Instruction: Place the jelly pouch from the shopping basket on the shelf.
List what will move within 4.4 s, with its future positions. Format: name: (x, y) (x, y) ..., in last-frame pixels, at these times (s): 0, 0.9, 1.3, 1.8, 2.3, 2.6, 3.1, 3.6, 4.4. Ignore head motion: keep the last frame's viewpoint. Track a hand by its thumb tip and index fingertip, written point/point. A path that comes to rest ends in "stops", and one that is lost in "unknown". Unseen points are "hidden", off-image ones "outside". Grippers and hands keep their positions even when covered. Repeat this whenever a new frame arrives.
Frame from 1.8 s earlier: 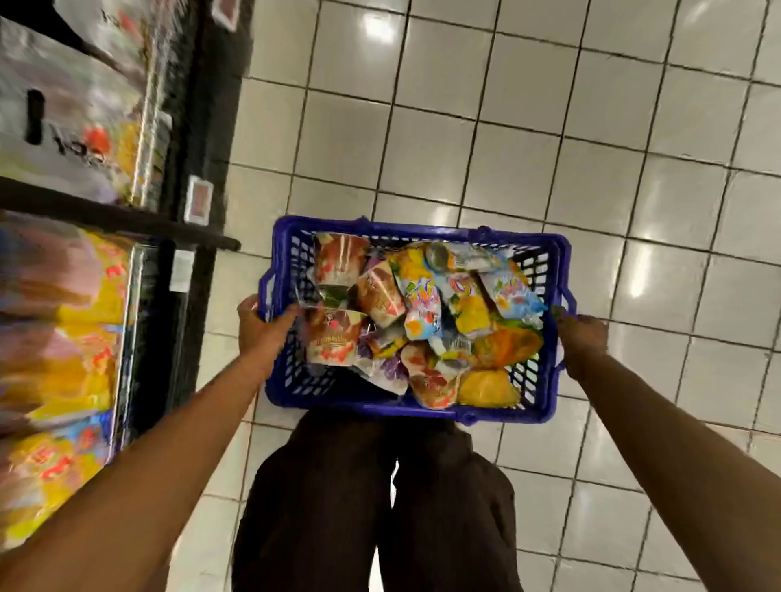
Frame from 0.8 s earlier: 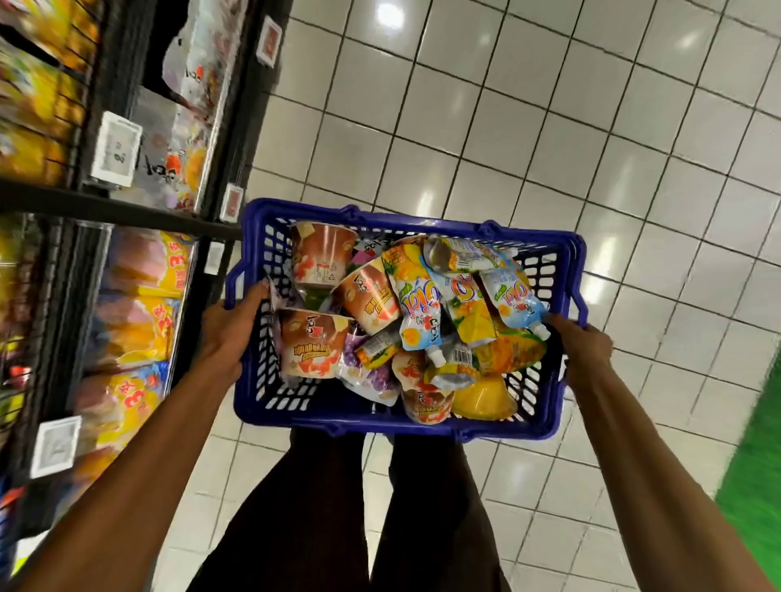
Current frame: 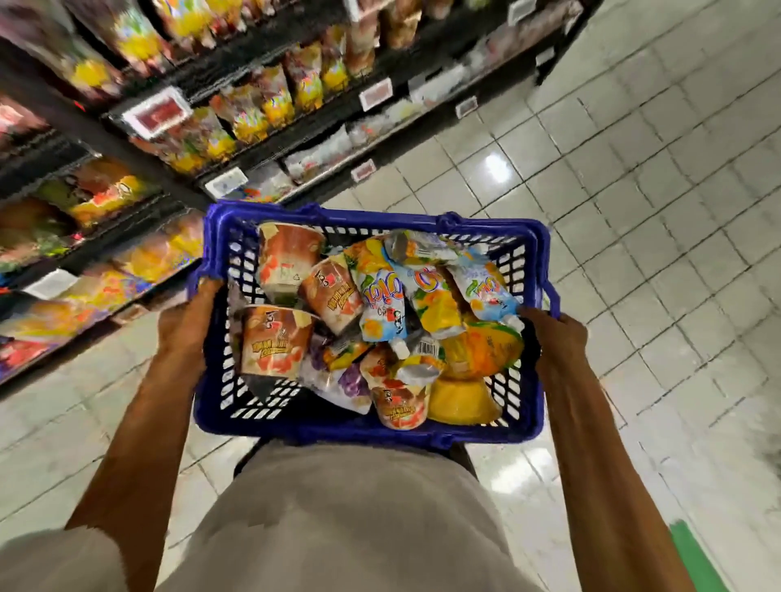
blue plastic shopping basket: (372, 323) (399, 273) (384, 263) (380, 267) (379, 272) (379, 272) (379, 272) (379, 272) hidden
blue and yellow jelly pouch: (379, 293) (382, 216) (364, 227) (358, 231) (358, 228) (365, 230) (346, 222) (304, 102) hidden
blue and yellow jelly pouch: (433, 298) (411, 202) (387, 215) (380, 221) (371, 213) (375, 218) (385, 199) (367, 80) hidden
blue and yellow jelly pouch: (345, 350) (384, 253) (368, 255) (360, 257) (362, 256) (362, 256) hidden hidden hidden
blue and yellow jelly pouch: (420, 363) (426, 231) (398, 238) (388, 243) (387, 242) (387, 242) hidden hidden hidden
blue and yellow jelly pouch: (425, 248) (388, 181) (370, 198) (364, 206) (363, 202) (363, 202) hidden hidden hidden
blue and yellow jelly pouch: (483, 287) (430, 174) (402, 195) (393, 204) (390, 195) (390, 195) hidden hidden hidden
brown and cream jelly cup: (276, 341) (349, 275) (342, 273) (335, 274) (329, 271) (329, 271) (329, 271) hidden hidden
brown and cream jelly cup: (398, 395) (431, 266) (406, 265) (396, 268) (397, 267) (397, 267) (397, 267) (397, 267) hidden
left hand: (222, 281)/(234, 300) (293, 267)/(307, 286) (304, 268)/(310, 280) (298, 273)/(307, 286) (355, 237)/(351, 213) (359, 239)/(358, 222) (335, 221)/(342, 217) (314, 109)/(315, 108) unknown
right hand: (514, 309)/(526, 313) (456, 176)/(468, 177) (421, 194)/(434, 196) (418, 204)/(424, 205) (368, 218)/(373, 213) (375, 230)/(378, 222) (388, 217)/(382, 198) (367, 72)/(363, 66) unknown

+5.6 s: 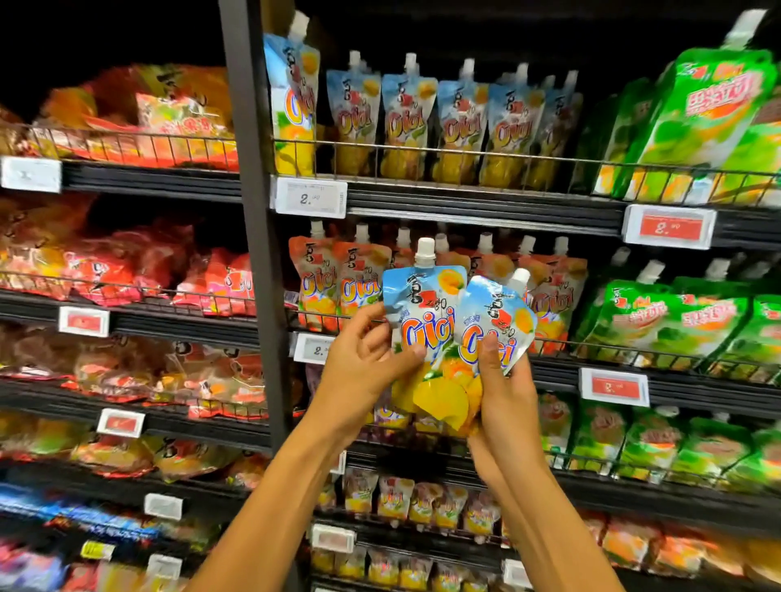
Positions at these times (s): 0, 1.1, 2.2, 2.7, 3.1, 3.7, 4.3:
blue and yellow jelly pouch: (422, 332) (340, 57) (307, 87) (330, 62) stops
blue and yellow jelly pouch: (478, 352) (493, 73) (369, 111) (363, 44) stops
left hand: (425, 355)/(402, 311) (349, 100)/(327, 52) (325, 125)/(302, 95) (375, 251)/(379, 252) (386, 568)/(384, 587) outside outside
right hand: (490, 337)/(487, 317) (497, 89)/(509, 73) (386, 98)/(397, 120) (448, 196)/(430, 186) outside outside outside

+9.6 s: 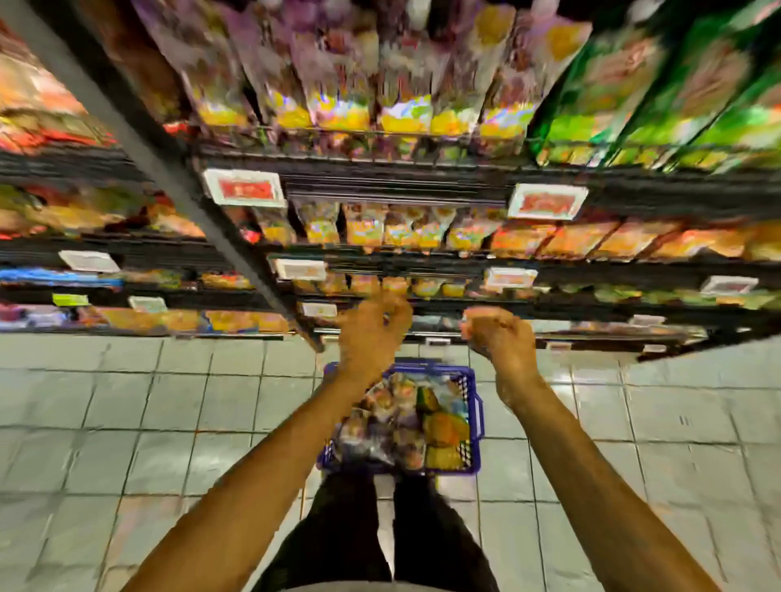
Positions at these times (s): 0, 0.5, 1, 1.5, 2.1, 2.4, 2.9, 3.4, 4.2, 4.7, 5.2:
blue and yellow jelly pouch: hidden (419, 374) (427, 383) (397, 381) (355, 300) (309, 226) (304, 97) hidden hidden hidden hidden
blue and yellow jelly pouch: (449, 395) (449, 395) (444, 396) (433, 401) (471, 303) (462, 268) (503, 179) outside hidden hidden hidden
left hand: (400, 309)/(404, 326) (405, 398)/(403, 398) (414, 397)/(420, 380) (393, 392)/(395, 379) (365, 309)/(363, 305) (334, 238)/(333, 234) (332, 90)/(345, 111) unknown
right hand: (474, 319)/(465, 317) (450, 414)/(442, 407) (428, 395)/(446, 389) (438, 415)/(440, 398) (487, 286)/(487, 278) (475, 218)/(447, 231) (529, 129)/(476, 108) outside unknown

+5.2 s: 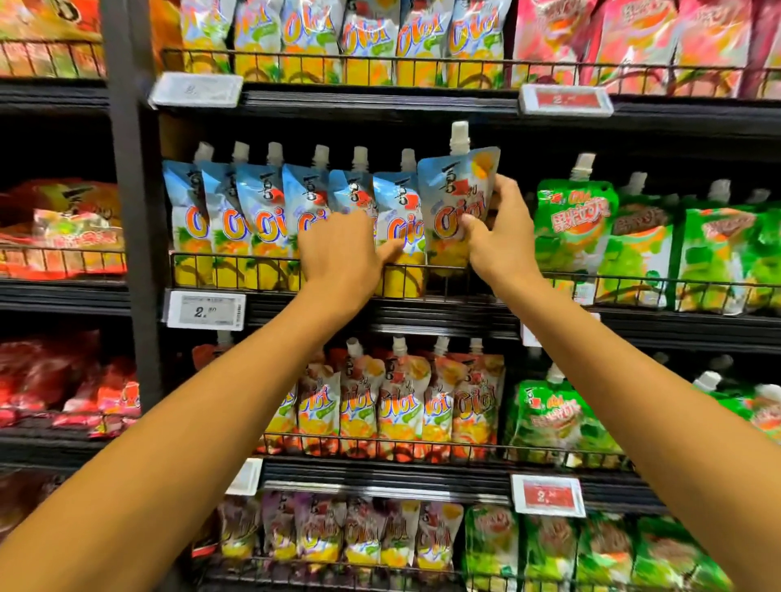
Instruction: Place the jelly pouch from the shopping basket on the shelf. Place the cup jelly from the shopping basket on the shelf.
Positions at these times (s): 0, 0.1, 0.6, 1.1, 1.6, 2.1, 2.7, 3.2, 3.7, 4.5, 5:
blue and yellow jelly pouch: (456, 210) (456, 222) (449, 231) hidden hidden hidden hidden hidden hidden hidden hidden
left hand: (406, 237)/(360, 257) (402, 241)/(363, 255) (390, 260)/(368, 274) (380, 434)/(384, 463) outside outside outside outside outside outside outside
right hand: (464, 215)/(479, 183) (462, 221)/(472, 201) (474, 231)/(471, 239) (478, 416)/(458, 410) outside outside outside outside unknown

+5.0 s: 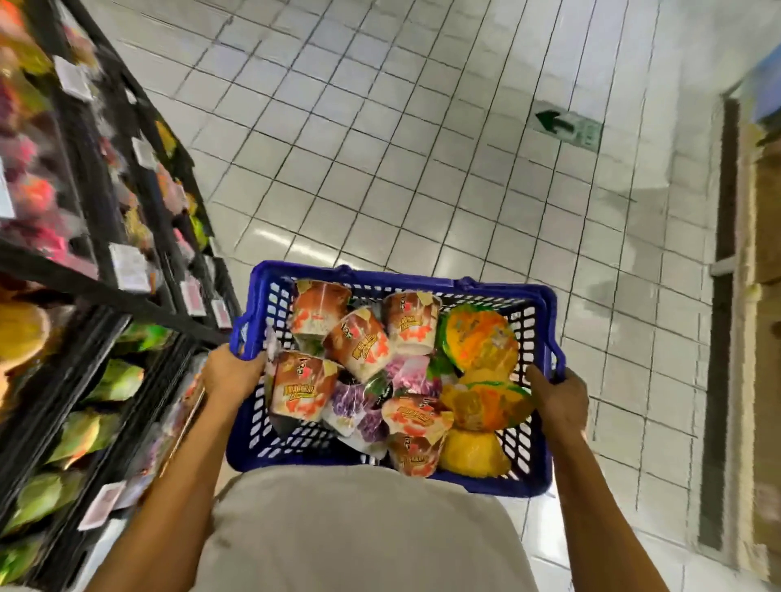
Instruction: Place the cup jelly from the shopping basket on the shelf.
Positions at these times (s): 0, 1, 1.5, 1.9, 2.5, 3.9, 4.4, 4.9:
blue plastic shopping basket: (397, 378) (333, 120) (305, 135) (303, 197) (294, 239) (305, 252) stops
brown and cream jelly cup: (303, 386) (260, 18) (251, 42) (264, 155) (265, 212) (267, 220) (254, 194) (174, 61)
brown and cream jelly cup: (416, 435) (366, 96) (315, 89) (306, 161) (295, 205) (289, 216) (275, 208) (176, 52)
left hand: (270, 345)/(256, 354) (266, 176)/(269, 191) (289, 176)/(302, 183) (306, 244)/(313, 241) (297, 278)/(300, 273) (285, 242)/(287, 269) (273, 215)/(275, 254) (177, 100)/(187, 152)
right hand: (527, 368)/(536, 371) (355, 22)/(365, 23) (268, 55)/(273, 47) (261, 134)/(263, 126) (255, 182)/(254, 173) (281, 212)/(281, 215) (275, 213)/(275, 215) (172, 43)/(180, 91)

